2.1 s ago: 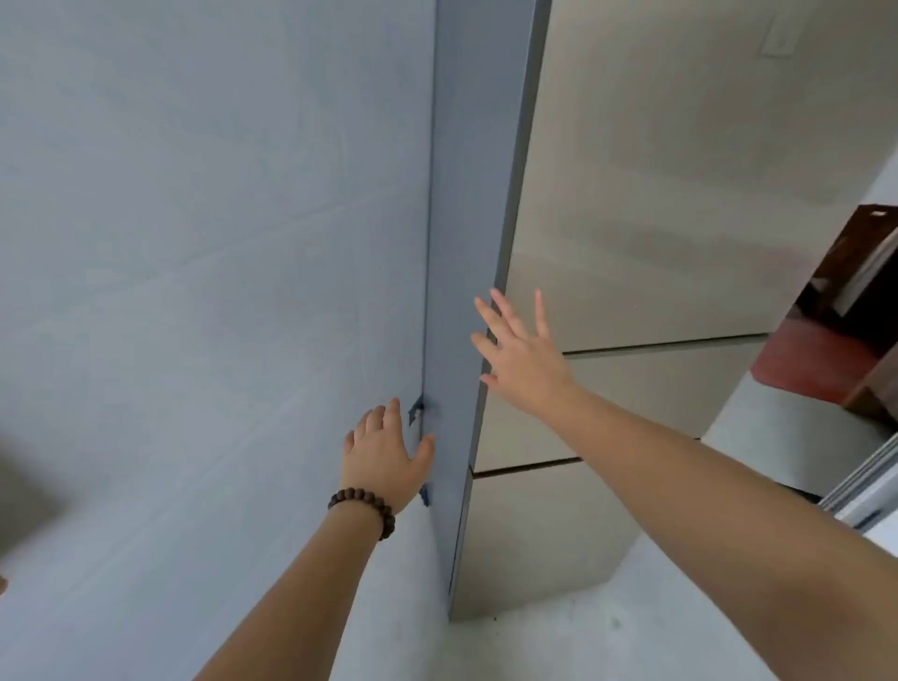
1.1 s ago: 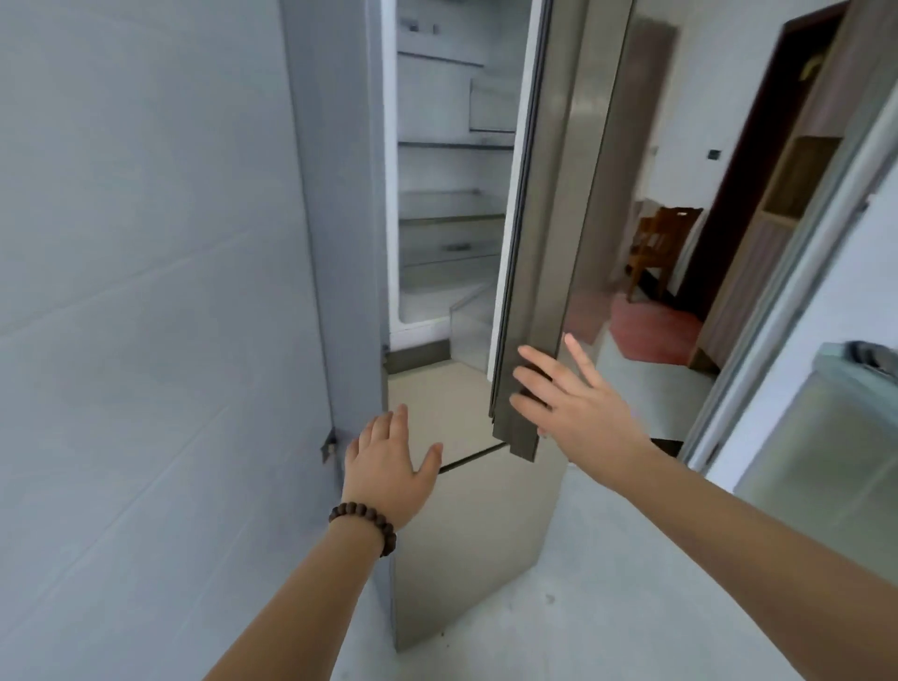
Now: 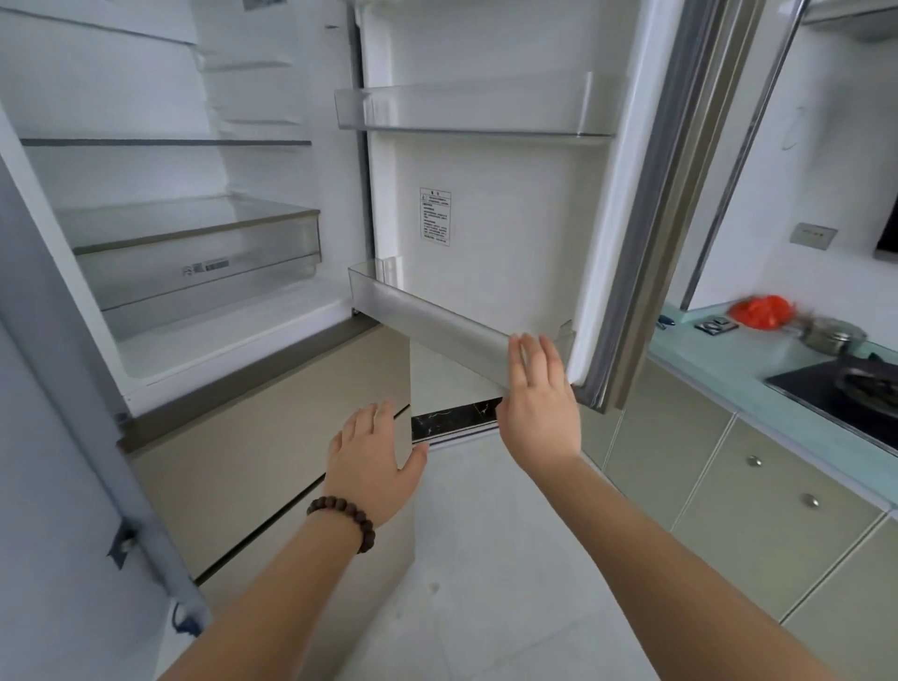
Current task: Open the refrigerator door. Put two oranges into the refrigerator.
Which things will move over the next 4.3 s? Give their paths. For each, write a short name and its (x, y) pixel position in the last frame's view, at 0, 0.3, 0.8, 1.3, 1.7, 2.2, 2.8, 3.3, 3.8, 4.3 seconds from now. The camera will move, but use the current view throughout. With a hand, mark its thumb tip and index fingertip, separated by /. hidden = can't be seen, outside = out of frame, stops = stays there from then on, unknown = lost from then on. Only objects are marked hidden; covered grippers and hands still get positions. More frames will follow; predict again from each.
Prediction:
upper refrigerator door: (516, 190) (527, 176) (536, 175) (540, 165) (528, 243) stops
left hand: (422, 438)/(390, 398) (454, 414)/(422, 374) (484, 399)/(453, 363) (497, 392)/(462, 353) (535, 467)/(503, 411) outside/(676, 622) unknown
right hand: (517, 400)/(520, 341) (581, 354)/(586, 306) (612, 325)/(613, 283) (598, 348)/(616, 299) (582, 475)/(615, 423) outside unknown

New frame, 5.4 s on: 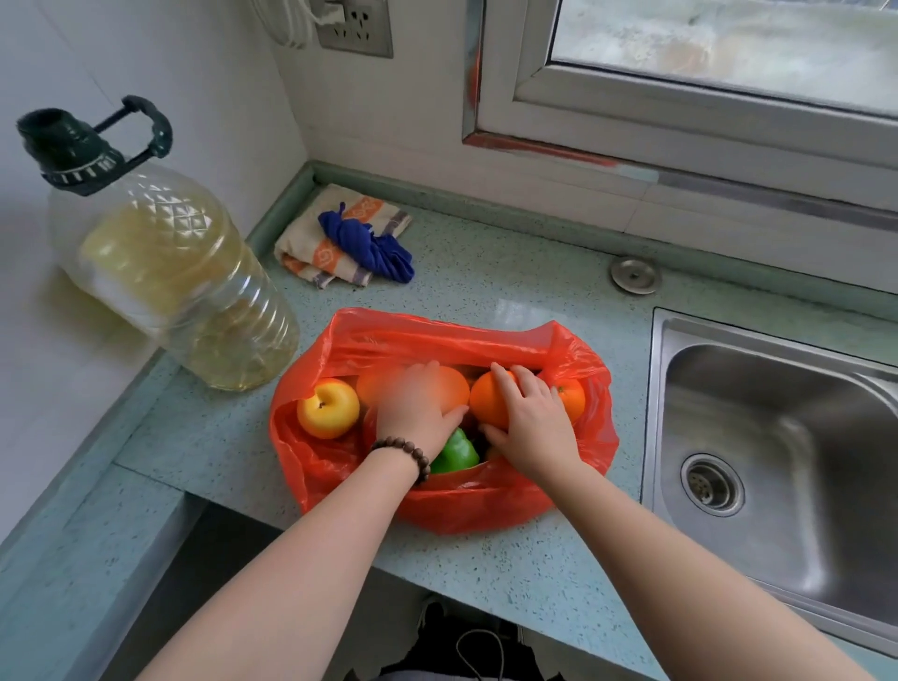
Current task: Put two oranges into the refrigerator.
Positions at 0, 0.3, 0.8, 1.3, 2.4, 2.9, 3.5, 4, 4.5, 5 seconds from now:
orange: (441, 389) (486, 342) (741, 420) outside hidden hidden hidden hidden hidden hidden
orange: (498, 399) (552, 364) (877, 523) outside hidden hidden hidden hidden hidden hidden
left hand: (466, 399)/(433, 354) (510, 361)/(474, 305) (758, 458)/(744, 366) outside unknown
right hand: (484, 423)/(497, 358) (532, 389)/(567, 321) (811, 522)/outside unknown

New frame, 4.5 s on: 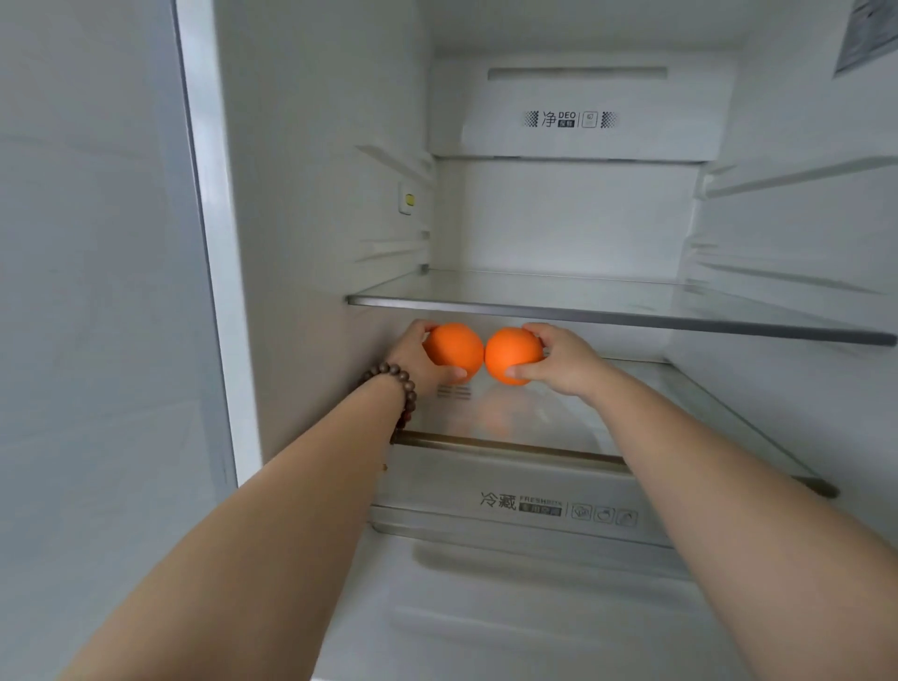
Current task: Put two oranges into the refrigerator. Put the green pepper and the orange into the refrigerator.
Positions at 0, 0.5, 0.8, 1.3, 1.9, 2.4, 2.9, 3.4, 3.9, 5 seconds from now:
orange: (453, 351) (457, 336) (456, 334) (437, 335) stops
orange: (514, 355) (510, 341) (506, 339) (499, 345) stops
left hand: (464, 374)/(439, 327) (475, 356)/(436, 315) (483, 374)/(440, 315) (479, 413)/(429, 341) outside unknown
right hand: (507, 374)/(521, 327) (502, 364)/(516, 323) (498, 360)/(521, 322) (493, 415)/(534, 359) outside outside unknown

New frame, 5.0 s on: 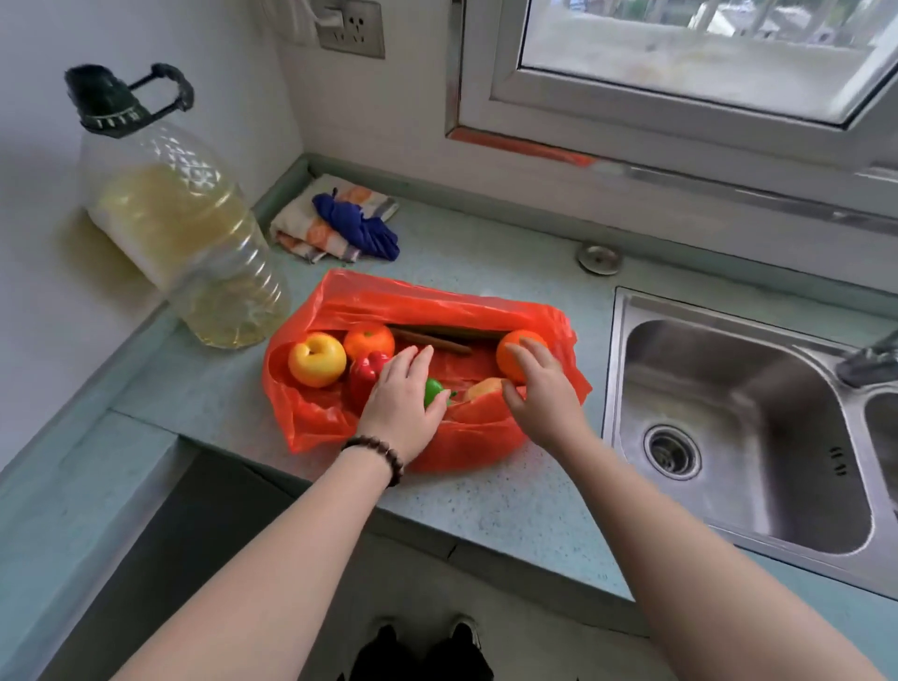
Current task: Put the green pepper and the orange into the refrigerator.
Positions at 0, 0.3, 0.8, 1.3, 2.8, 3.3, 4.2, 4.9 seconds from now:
orange: (521, 355) (518, 352) (516, 353) (496, 342) hidden hidden hidden hidden
green bell pepper: (432, 393) (432, 393) (428, 398) (432, 366) hidden hidden hidden hidden
left hand: (445, 386)/(426, 343) (461, 413)/(440, 360) (452, 396)/(433, 364) (459, 375)/(425, 333) unknown
right hand: (504, 381)/(507, 343) (499, 366)/(511, 322) (501, 365)/(513, 320) (480, 359)/(496, 305) unknown

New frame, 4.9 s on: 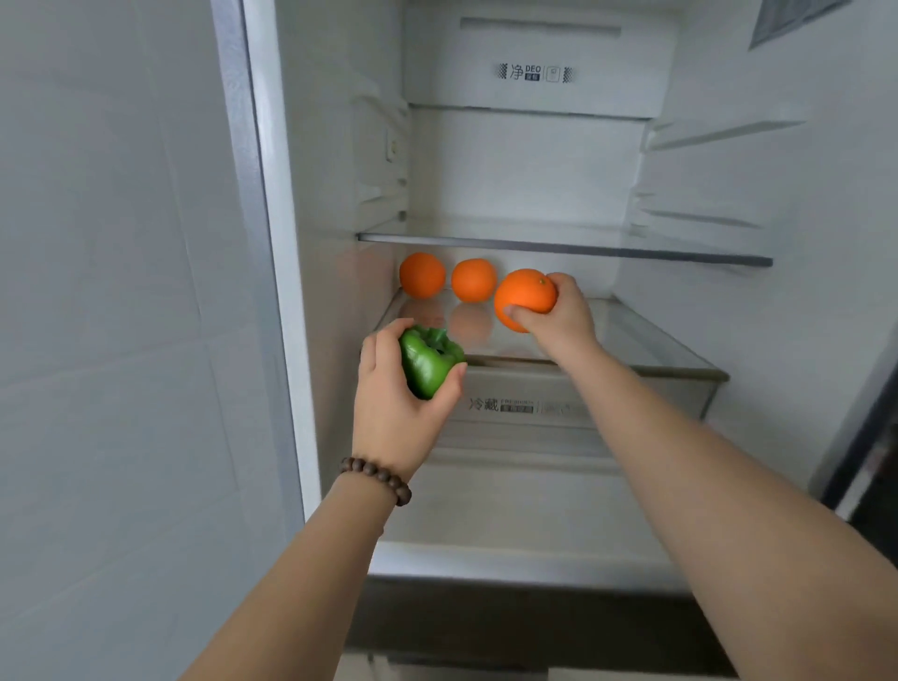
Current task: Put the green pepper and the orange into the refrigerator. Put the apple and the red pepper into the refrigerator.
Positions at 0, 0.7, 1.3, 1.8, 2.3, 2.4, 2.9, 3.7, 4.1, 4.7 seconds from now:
orange: (525, 299) (514, 282) (515, 286) (515, 286) (515, 286) (515, 286) (515, 286) (515, 286) (515, 286) hidden
green bell pepper: (429, 361) (417, 340) (421, 361) (462, 583) outside outside outside outside stops
left hand: (462, 368)/(421, 325) (446, 345)/(402, 305) (460, 374)/(409, 321) (525, 632)/(457, 519) outside/(777, 639) outside outside outside outside unknown
right hand: (505, 307)/(542, 276) (503, 285)/(526, 259) (519, 309)/(555, 270) (611, 503)/(662, 435) outside outside outside outside outside unknown

